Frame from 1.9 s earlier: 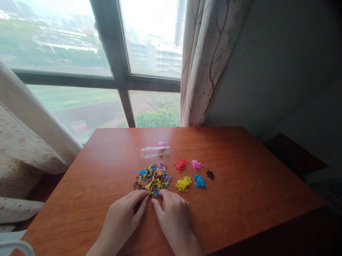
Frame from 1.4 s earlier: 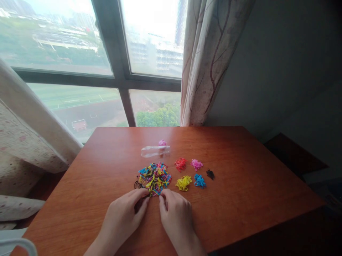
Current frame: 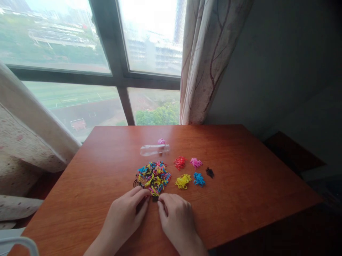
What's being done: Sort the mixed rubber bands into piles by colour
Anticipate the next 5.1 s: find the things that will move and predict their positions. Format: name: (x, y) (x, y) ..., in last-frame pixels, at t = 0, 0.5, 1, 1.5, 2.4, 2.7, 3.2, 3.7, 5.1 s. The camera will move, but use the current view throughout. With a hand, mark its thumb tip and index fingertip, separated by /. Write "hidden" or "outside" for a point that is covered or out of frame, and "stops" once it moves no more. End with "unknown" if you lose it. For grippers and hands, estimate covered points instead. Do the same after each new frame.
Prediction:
black rubber band: (156, 199) (177, 193) (213, 175) hidden hidden hidden hidden hidden hidden
yellow rubber band: hidden hidden hidden hidden (152, 191) (153, 192) (169, 187) (181, 179) hidden
left hand: (146, 198)/(152, 198) (147, 198)/(151, 197) (147, 198)/(150, 196) (147, 196)/(150, 193) (148, 196)/(150, 195) (149, 197)/(150, 197) (162, 187)/(165, 190) (176, 180)/(177, 184) (148, 197)/(150, 198)
right hand: (164, 203)/(160, 207) (183, 194)/(180, 199) (218, 176)/(218, 178) (204, 180)/(202, 181) (176, 201)/(172, 202) (176, 200)/(172, 202) (175, 202)/(171, 207) stops

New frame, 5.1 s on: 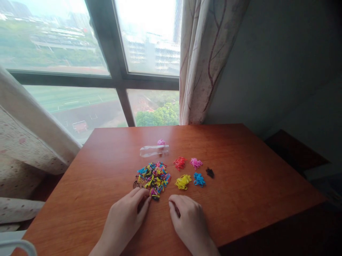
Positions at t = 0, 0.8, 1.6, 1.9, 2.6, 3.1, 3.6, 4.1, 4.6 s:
black rubber band: (156, 198) (158, 201) (160, 201) (158, 201) (198, 181) (212, 175) hidden hidden hidden
yellow rubber band: hidden hidden hidden hidden hidden (153, 195) (156, 193) (183, 181) hidden
left hand: (148, 198)/(150, 199) (145, 197)/(147, 197) (145, 198)/(147, 197) (145, 199)/(148, 198) (146, 199)/(148, 199) (146, 200)/(149, 200) (151, 197)/(154, 197) (177, 184)/(177, 188) (154, 189)/(156, 191)
right hand: (174, 203)/(171, 207) (165, 202)/(161, 204) (168, 203)/(165, 208) (166, 204)/(163, 208) (202, 181)/(200, 184) (217, 177)/(217, 177) (185, 196)/(180, 195) (181, 204)/(174, 205) (179, 205)/(173, 206)

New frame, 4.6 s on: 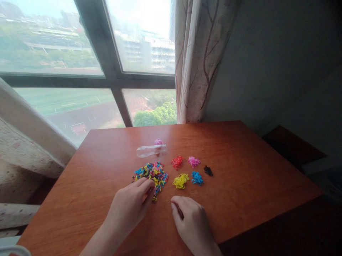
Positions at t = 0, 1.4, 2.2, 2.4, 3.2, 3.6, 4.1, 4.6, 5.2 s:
black rubber band: hidden (157, 199) (157, 199) (168, 194) (211, 174) (210, 173) hidden hidden hidden
yellow rubber band: hidden hidden (156, 198) (154, 197) (154, 198) (156, 194) (174, 177) (183, 178) hidden
left hand: (151, 189)/(153, 192) (149, 201)/(155, 196) (148, 201)/(152, 201) (148, 200)/(152, 200) (148, 201)/(151, 202) (148, 197)/(151, 199) (166, 177)/(169, 180) (177, 180)/(178, 183) (145, 194)/(148, 195)
right hand: (177, 204)/(171, 206) (165, 201)/(160, 203) (163, 200)/(160, 205) (174, 195)/(172, 200) (216, 173)/(216, 175) (216, 175)/(214, 175) (181, 197)/(177, 199) (180, 201)/(175, 204) (175, 199)/(170, 201)

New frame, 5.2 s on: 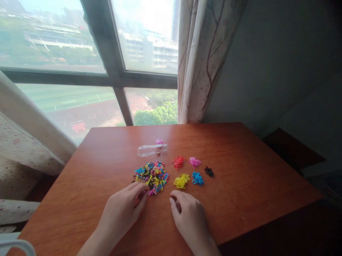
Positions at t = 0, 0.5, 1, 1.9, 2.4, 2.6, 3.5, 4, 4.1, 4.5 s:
blue rubber band: hidden hidden (158, 193) (157, 196) (184, 185) (199, 181) hidden hidden hidden hidden
red rubber band: hidden hidden hidden hidden hidden hidden hidden (154, 191) (156, 188) (176, 166)
left hand: (146, 193)/(148, 194) (146, 197)/(149, 197) (147, 197)/(148, 199) (147, 198)/(149, 198) (147, 197)/(149, 199) (146, 198)/(149, 199) (147, 201)/(149, 203) (150, 194)/(152, 195) (152, 190)/(154, 191) (172, 171)/(172, 173)
right hand: (175, 199)/(171, 201) (163, 196)/(160, 191) (165, 197)/(161, 198) (165, 196)/(161, 199) (188, 186)/(186, 189) (202, 181)/(202, 183) (160, 203)/(156, 200) (169, 198)/(166, 200) (168, 196)/(165, 200) (167, 196)/(164, 199)

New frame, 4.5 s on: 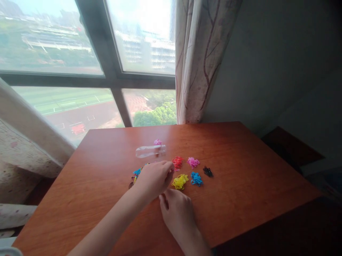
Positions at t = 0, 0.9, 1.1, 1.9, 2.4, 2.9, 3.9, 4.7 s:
yellow rubber band: (160, 197) (158, 198) (162, 200) (185, 178) (189, 178) (188, 178) hidden hidden
left hand: (170, 172)/(171, 174) (176, 168)/(178, 169) (160, 179)/(163, 179) (147, 202)/(148, 204) (146, 202)/(148, 204) (148, 203)/(150, 204) (147, 202)/(150, 202) (145, 200)/(147, 199)
right hand: (166, 197)/(163, 201) (166, 199)/(163, 202) (169, 200)/(166, 202) (191, 179)/(189, 182) (195, 183)/(193, 182) (193, 183)/(191, 183) (192, 185)/(188, 185) (157, 202)/(156, 200)

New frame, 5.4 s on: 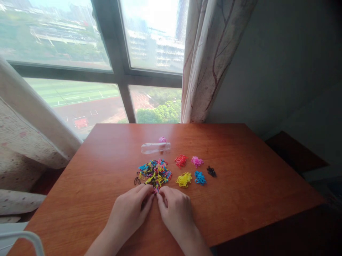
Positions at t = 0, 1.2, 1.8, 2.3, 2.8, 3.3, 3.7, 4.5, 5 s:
pink rubber band: (157, 191) (199, 164) (200, 163) hidden hidden hidden hidden hidden hidden
left hand: (151, 196)/(153, 195) (150, 195)/(151, 196) (149, 194)/(151, 195) (150, 194)/(151, 195) (151, 196)/(152, 198) (151, 196)/(153, 195) (150, 195)/(152, 196) (155, 197)/(156, 196) (158, 193)/(159, 194)
right hand: (162, 195)/(160, 199) (203, 164)/(202, 167) (204, 165)/(203, 166) (172, 192)/(169, 194) (163, 193)/(162, 196) (165, 194)/(163, 196) (161, 189)/(160, 190) (171, 189)/(168, 190) (173, 195)/(170, 195)

